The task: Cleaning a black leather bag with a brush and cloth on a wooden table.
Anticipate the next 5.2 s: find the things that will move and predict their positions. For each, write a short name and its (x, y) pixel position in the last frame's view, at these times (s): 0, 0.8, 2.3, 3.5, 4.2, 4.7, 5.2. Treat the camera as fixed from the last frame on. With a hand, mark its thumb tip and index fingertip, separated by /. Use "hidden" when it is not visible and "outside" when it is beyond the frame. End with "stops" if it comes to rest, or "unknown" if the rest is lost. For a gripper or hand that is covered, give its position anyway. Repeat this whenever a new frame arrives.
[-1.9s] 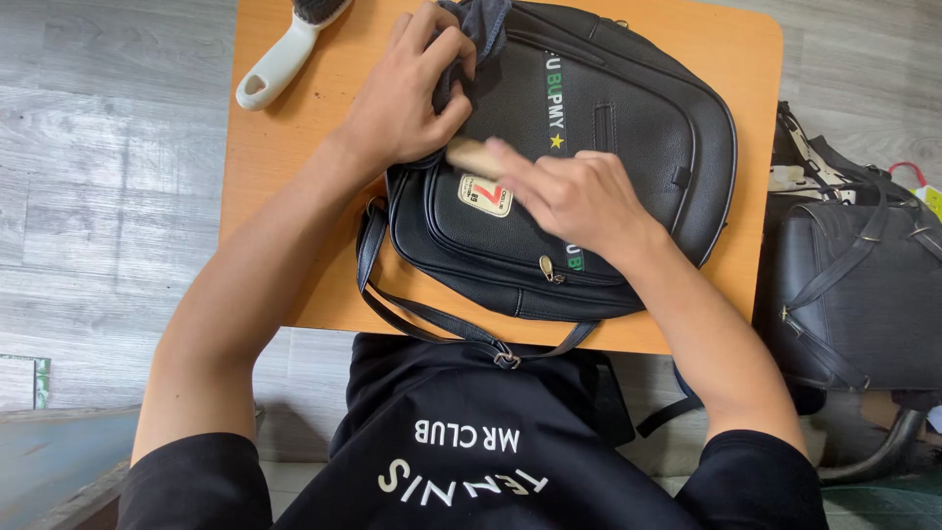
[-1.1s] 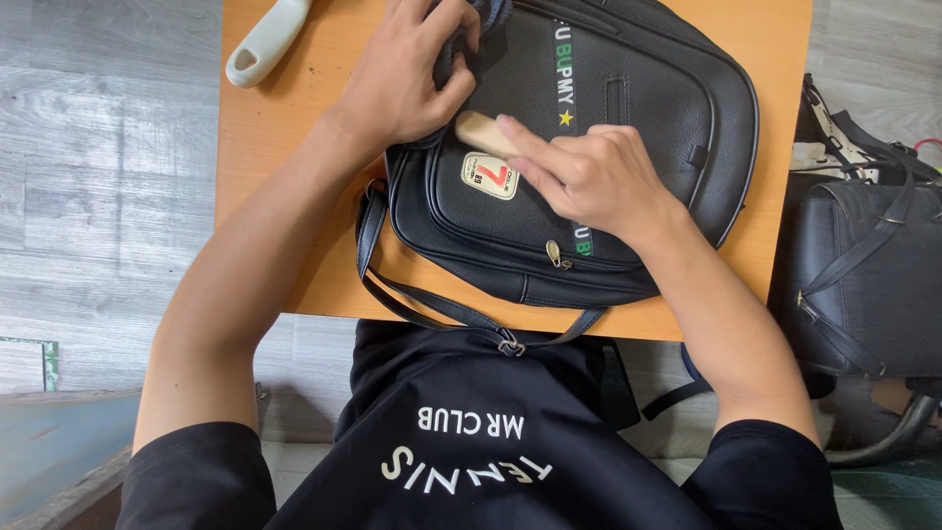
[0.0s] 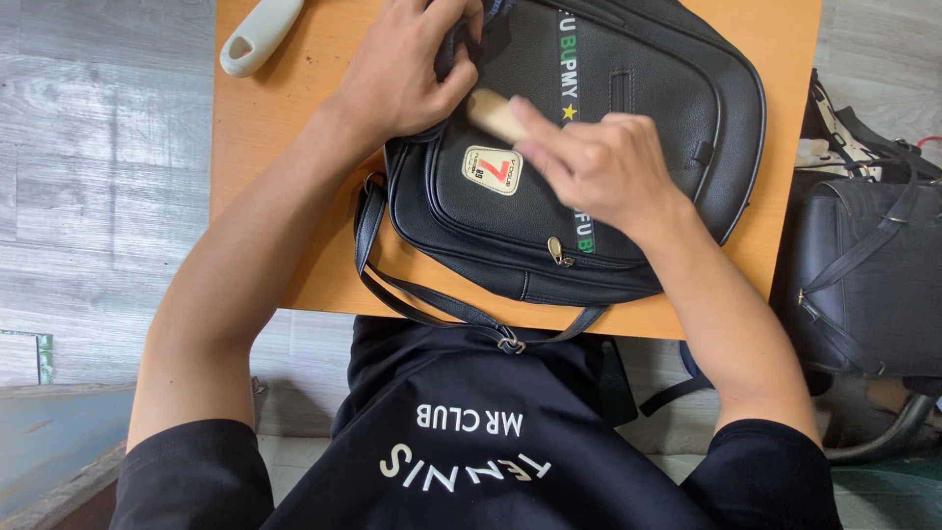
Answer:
wooden-handled brush: (505, 119) (508, 117) (484, 184) (586, 42) (518, 118) stops
dark blue-grey cloth: (462, 37) (460, 39) (467, 33) (472, 12) stops
right hand: (522, 147)/(514, 104) (528, 142)/(519, 101) (512, 198)/(490, 167) (596, 74)/(603, 33) (534, 143)/(524, 103) stops

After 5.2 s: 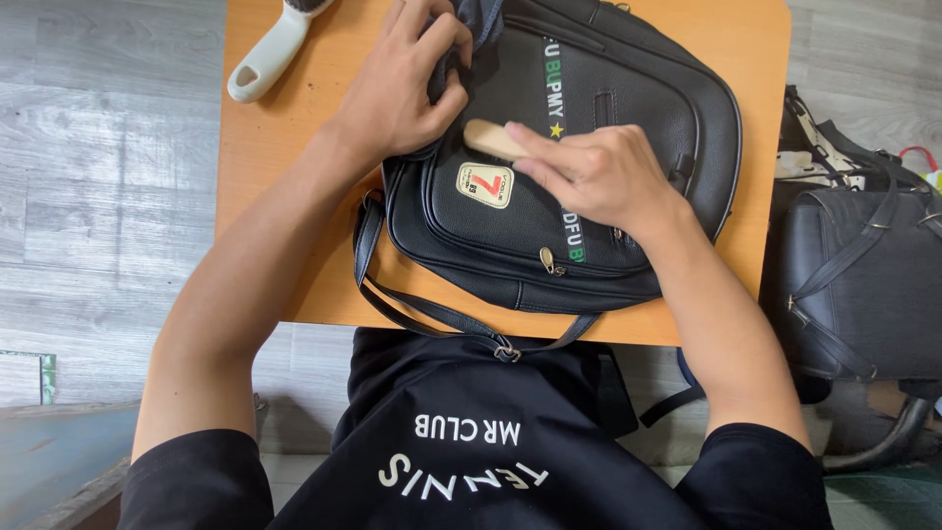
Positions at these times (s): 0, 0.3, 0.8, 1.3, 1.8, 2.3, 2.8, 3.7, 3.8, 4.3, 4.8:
wooden-handled brush: (502, 143) (542, 89) (538, 91) (529, 107) (524, 111) (526, 111) (527, 109) (543, 88) (536, 88) (515, 120) (517, 118)
right hand: (521, 164)/(506, 130) (555, 117)/(550, 76) (553, 121)/(550, 81) (549, 131)/(540, 96) (544, 136)/(534, 102) (544, 134)/(535, 99) (543, 138)/(543, 93) (560, 117)/(557, 77) (553, 122)/(553, 78) (538, 145)/(530, 106) (538, 145)/(530, 106)

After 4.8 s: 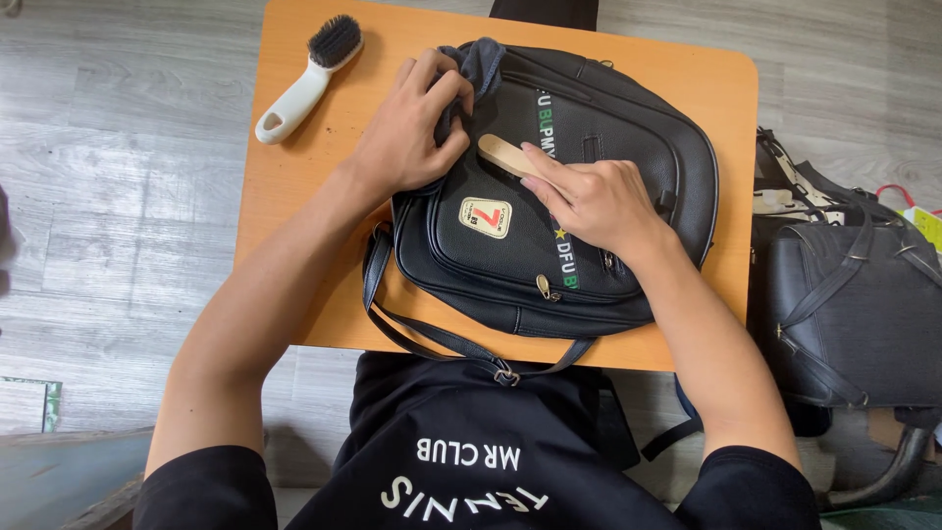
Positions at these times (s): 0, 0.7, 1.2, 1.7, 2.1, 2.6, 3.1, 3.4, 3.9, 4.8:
wooden-handled brush: (512, 159) (508, 169) (519, 145) (519, 145) (542, 125) (521, 149) (539, 129) (540, 129) (511, 167) (507, 172)
right hand: (531, 183)/(524, 148) (524, 191)/(517, 153) (536, 174)/(531, 131) (537, 173)/(532, 136) (557, 153)/(556, 116) (535, 173)/(528, 142) (555, 154)/(555, 122) (555, 155)/(555, 124) (531, 186)/(522, 155) (529, 190)/(518, 162)

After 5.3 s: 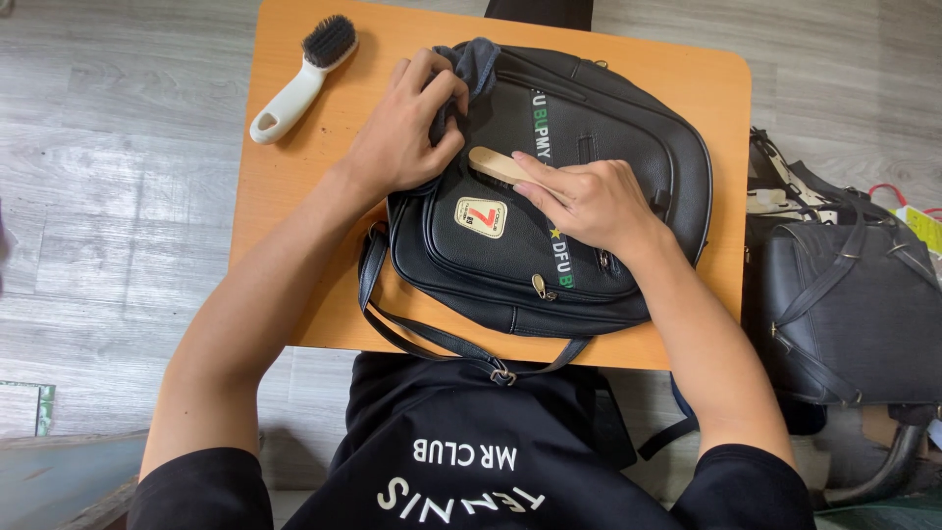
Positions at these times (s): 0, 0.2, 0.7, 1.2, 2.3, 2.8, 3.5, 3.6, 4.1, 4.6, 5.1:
wooden-handled brush: (505, 168) (504, 169) (504, 168) (494, 188) (513, 161) stops
right hand: (523, 188)/(515, 158) (524, 188)/(515, 158) (524, 187)/(518, 156) (513, 213)/(501, 176) (533, 180)/(527, 149) stops

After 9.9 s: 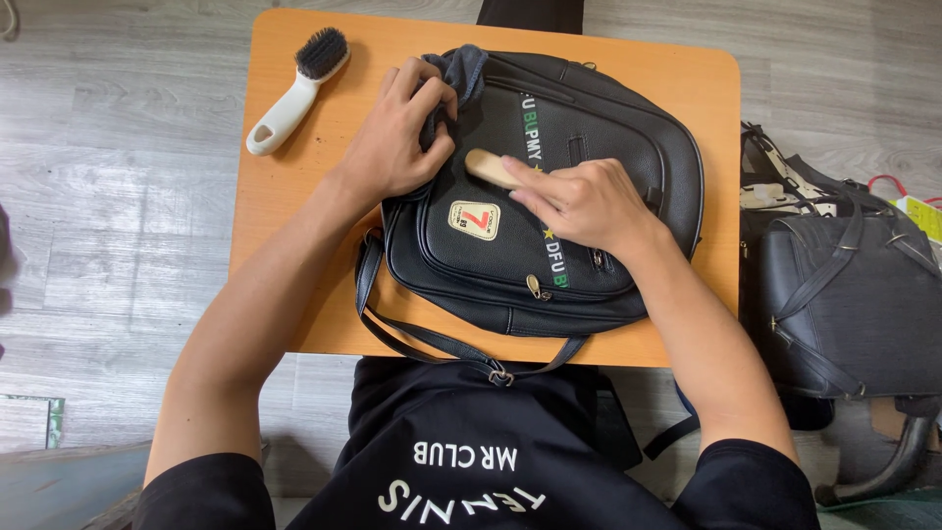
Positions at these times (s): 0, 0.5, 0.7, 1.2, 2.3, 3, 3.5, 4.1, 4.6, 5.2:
wooden-handled brush: (500, 172) (499, 171) (499, 171) (500, 172) (517, 144) (504, 165) (481, 202) (511, 154) (621, 69) (586, 87)
dark blue-grey cloth: (452, 85) (451, 86) (451, 86) (451, 86) (452, 86) (452, 85) (452, 85) (451, 86) (522, 206) (544, 170)
left hand: (443, 130)/(450, 113) (443, 128)/(450, 114) (443, 127)/(450, 113) (441, 128)/(449, 116) (443, 130)/(450, 114) (443, 131)/(450, 114) (443, 128)/(450, 114) (442, 130)/(449, 115) (500, 257)/(525, 231) (504, 222)/(542, 193)
right hand: (518, 194)/(503, 163) (518, 192)/(504, 161) (518, 193)/(503, 162) (519, 193)/(502, 162) (529, 166)/(519, 128) (520, 191)/(503, 169) (508, 220)/(485, 192) (527, 174)/(508, 160) (622, 104)/(643, 62) (590, 121)/(609, 81)

